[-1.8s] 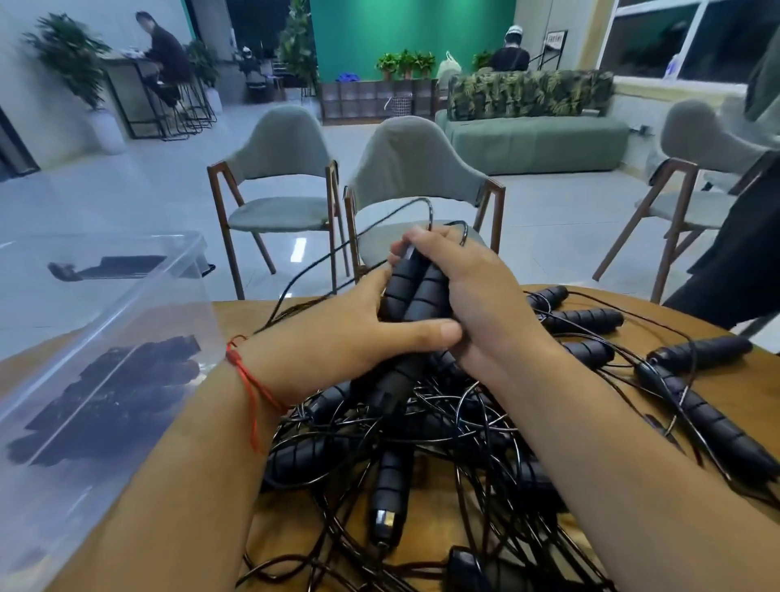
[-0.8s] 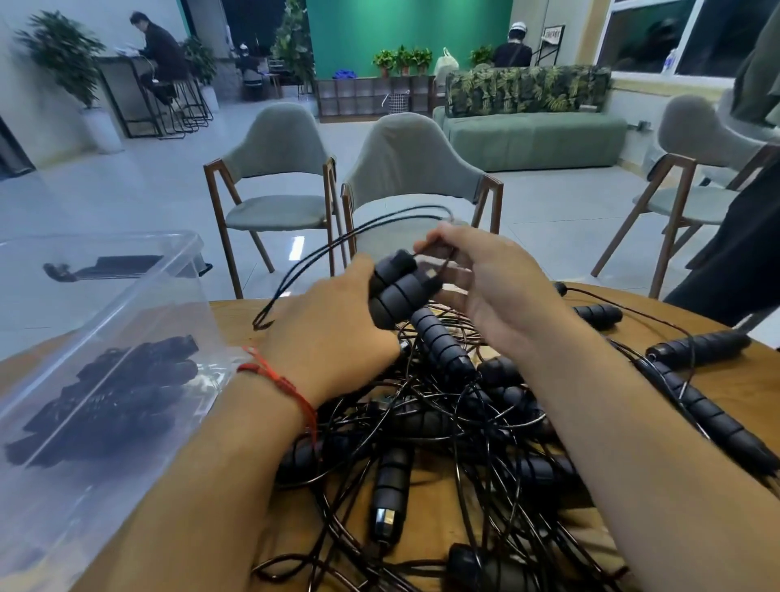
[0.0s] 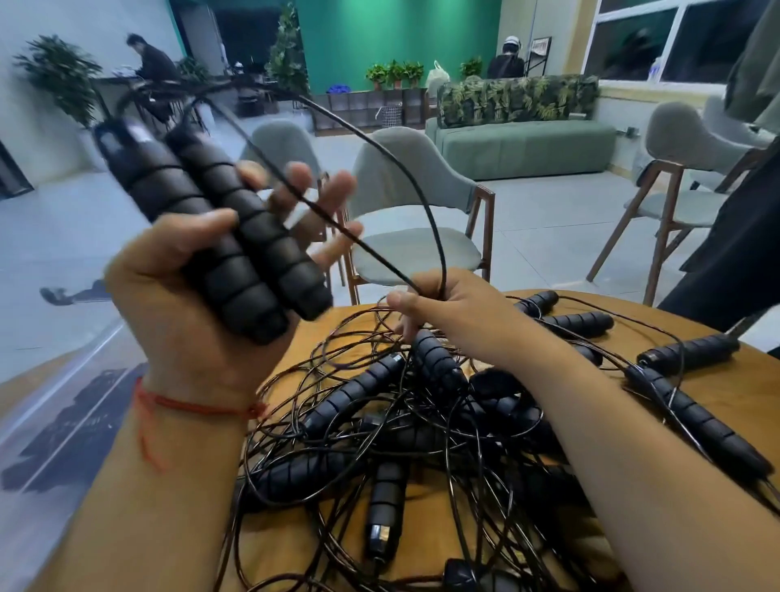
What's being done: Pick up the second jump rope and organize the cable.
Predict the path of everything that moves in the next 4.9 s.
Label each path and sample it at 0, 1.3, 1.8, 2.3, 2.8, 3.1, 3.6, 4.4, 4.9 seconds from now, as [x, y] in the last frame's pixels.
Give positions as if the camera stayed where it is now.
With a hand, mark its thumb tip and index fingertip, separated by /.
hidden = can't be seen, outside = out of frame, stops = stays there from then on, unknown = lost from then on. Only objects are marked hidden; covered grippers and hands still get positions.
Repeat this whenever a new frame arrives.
black jump rope with foam handles: [217, 229] [140, 220] [350, 297] [216, 263] [219, 247] [224, 246] [294, 288] [339, 336] [341, 326]
right hand: [390, 292]/[402, 331] [518, 233]/[527, 253] [445, 213]/[458, 273] [449, 283]/[485, 296] [488, 181]/[505, 240] [439, 159]/[435, 161] [445, 235]/[459, 244] [394, 276]/[393, 281] [409, 243]/[413, 251]

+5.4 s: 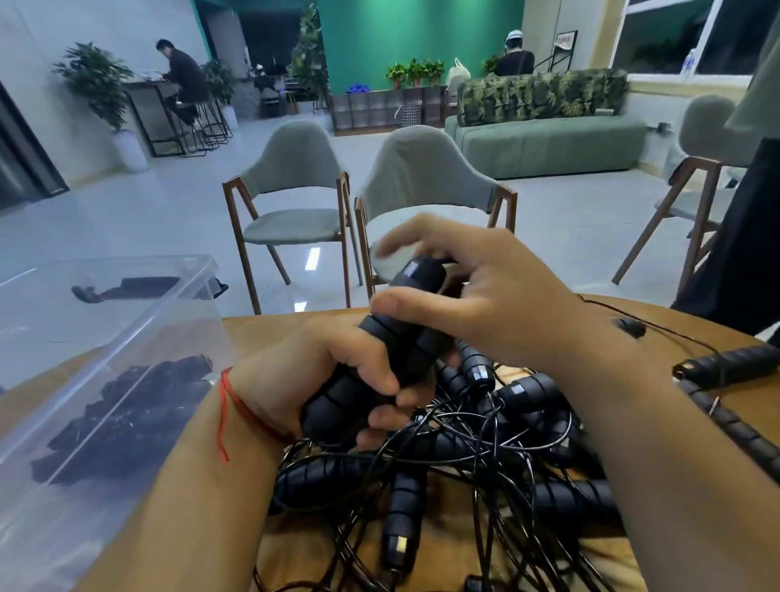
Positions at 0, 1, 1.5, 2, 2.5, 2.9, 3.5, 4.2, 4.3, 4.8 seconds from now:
black jump rope with foam handles: [380, 352] [446, 261] [457, 257] [469, 249] [468, 252] [414, 297] [354, 292] [249, 252] [237, 253] [220, 239]
left hand: [394, 433]/[420, 407] [345, 222]/[368, 301] [369, 240]/[393, 305] [405, 266]/[407, 313] [404, 268]/[404, 312] [417, 333]/[404, 274] [394, 316]/[367, 312] [285, 222]/[290, 230] [279, 229]/[278, 237] [271, 227]/[266, 229]
right hand: [381, 298]/[386, 268] [489, 174]/[486, 219] [499, 173]/[499, 218] [514, 173]/[511, 216] [506, 180]/[509, 222] [411, 240]/[442, 264] [479, 236]/[473, 244] [390, 308]/[433, 347] [415, 295]/[455, 333] [451, 293]/[459, 320]

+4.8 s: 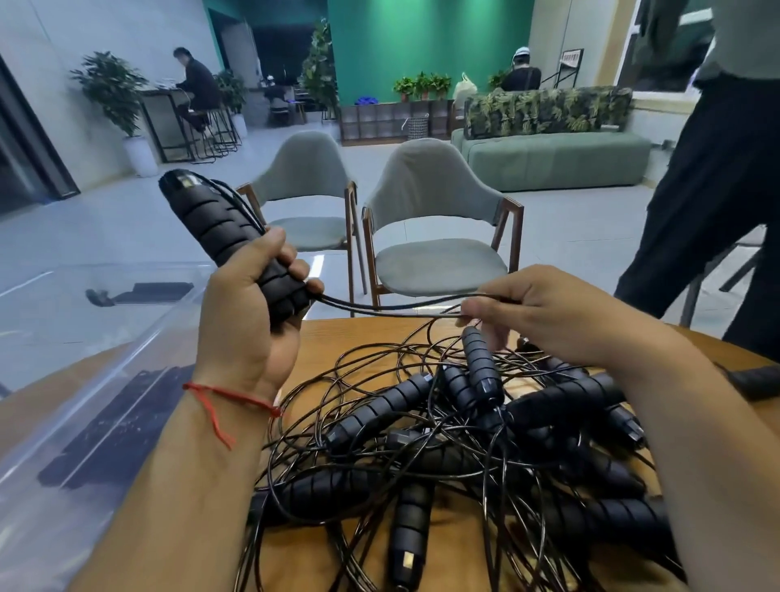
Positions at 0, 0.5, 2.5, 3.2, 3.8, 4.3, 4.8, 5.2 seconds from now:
black jump rope with foam handles: [238, 248] [296, 246] [428, 313] [369, 282] [366, 310] [361, 343] [437, 365] [454, 385]
left hand: [287, 237]/[282, 239] [347, 243]/[339, 242] [394, 302]/[440, 288] [345, 278]/[397, 283] [342, 289]/[354, 314] [344, 317]/[349, 343] [414, 330]/[425, 368] [448, 364]/[463, 353]
right hand: [463, 306]/[469, 333] [423, 359]/[399, 362] [441, 309]/[426, 301] [403, 308]/[394, 340] [395, 355]/[440, 371] [408, 365]/[457, 374] [446, 276]/[472, 294] [442, 289]/[477, 316]

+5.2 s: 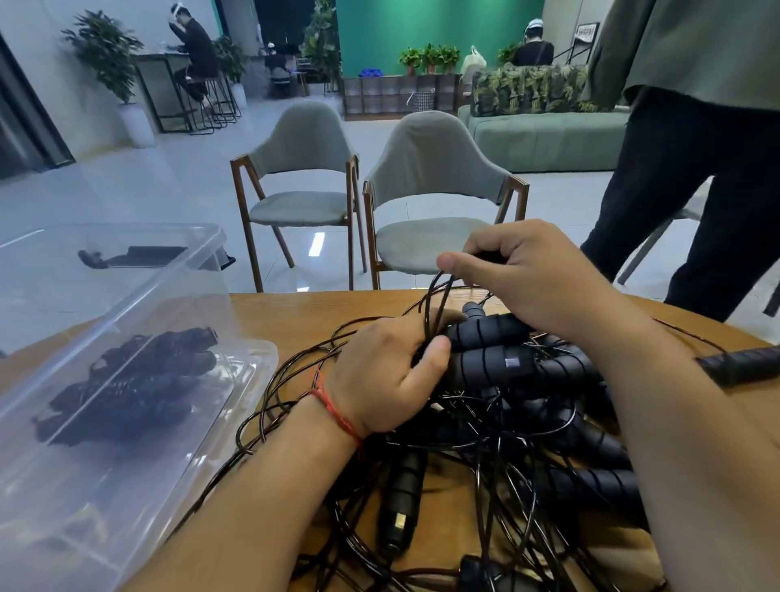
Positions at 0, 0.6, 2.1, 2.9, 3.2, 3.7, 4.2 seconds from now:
black jump rope with foam handles: [451, 354] [435, 342] [357, 292] [427, 334] [442, 358] [379, 301] [336, 282]
left hand: [445, 332]/[461, 323] [411, 318]/[442, 300] [336, 282]/[354, 289] [400, 300]/[406, 337] [437, 331]/[430, 290] [342, 282]/[375, 282] [310, 281]/[339, 290]
right hand: [442, 256]/[477, 286] [454, 287]/[450, 279] [392, 327]/[411, 338] [425, 290]/[437, 285] [432, 306]/[448, 296] [408, 299]/[400, 311] [375, 335]/[382, 344]

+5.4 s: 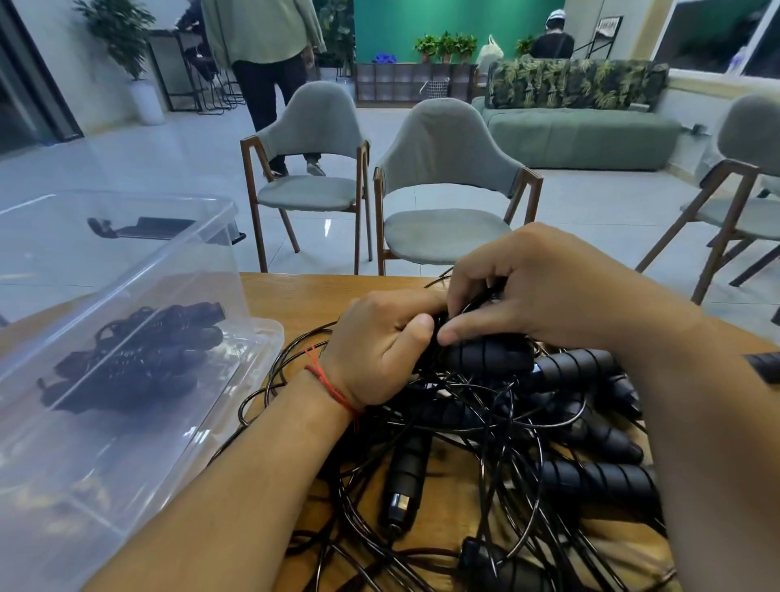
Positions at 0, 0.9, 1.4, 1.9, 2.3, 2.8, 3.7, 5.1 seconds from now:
black jump rope with foam handles: [448, 348] [409, 305] [447, 343] [447, 345] [377, 266] [395, 261] [413, 279] [400, 275]
left hand: [431, 304]/[460, 327] [397, 274]/[394, 313] [453, 309]/[445, 334] [443, 323]/[445, 286] [355, 241]/[391, 258] [366, 237]/[390, 263] [415, 269]/[410, 238] [363, 261]/[382, 227]
right hand: [438, 339]/[455, 323] [413, 326]/[441, 317] [434, 288]/[461, 292] [446, 292]/[460, 300] [411, 273]/[396, 267] [389, 288]/[387, 280] [418, 265]/[438, 283] [424, 267]/[415, 278]

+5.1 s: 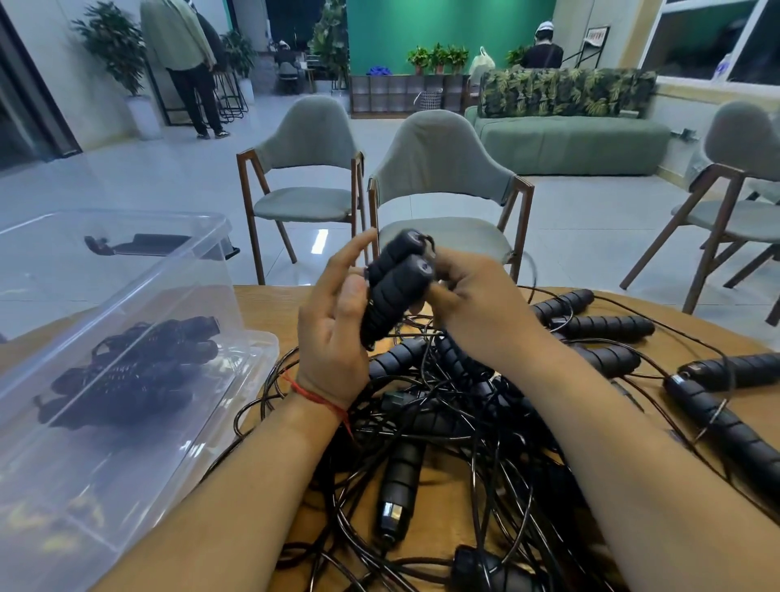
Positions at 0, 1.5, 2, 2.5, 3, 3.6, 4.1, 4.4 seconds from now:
black jump rope with foam handles: [390, 287] [435, 334] [436, 343] [378, 269] [386, 263] [379, 259] [385, 243] [401, 236]
left hand: [353, 274]/[372, 240] [426, 308]/[444, 303] [447, 345]/[440, 295] [356, 263]/[370, 238] [378, 257]/[378, 233] [376, 280]/[381, 241] [419, 260]/[358, 235] [395, 284]/[376, 230]
right hand: [414, 278]/[405, 289] [443, 345]/[456, 322] [443, 296]/[455, 296] [411, 281]/[396, 265] [413, 280]/[391, 278] [400, 264]/[385, 253] [430, 256]/[410, 252] [382, 261]/[388, 262]

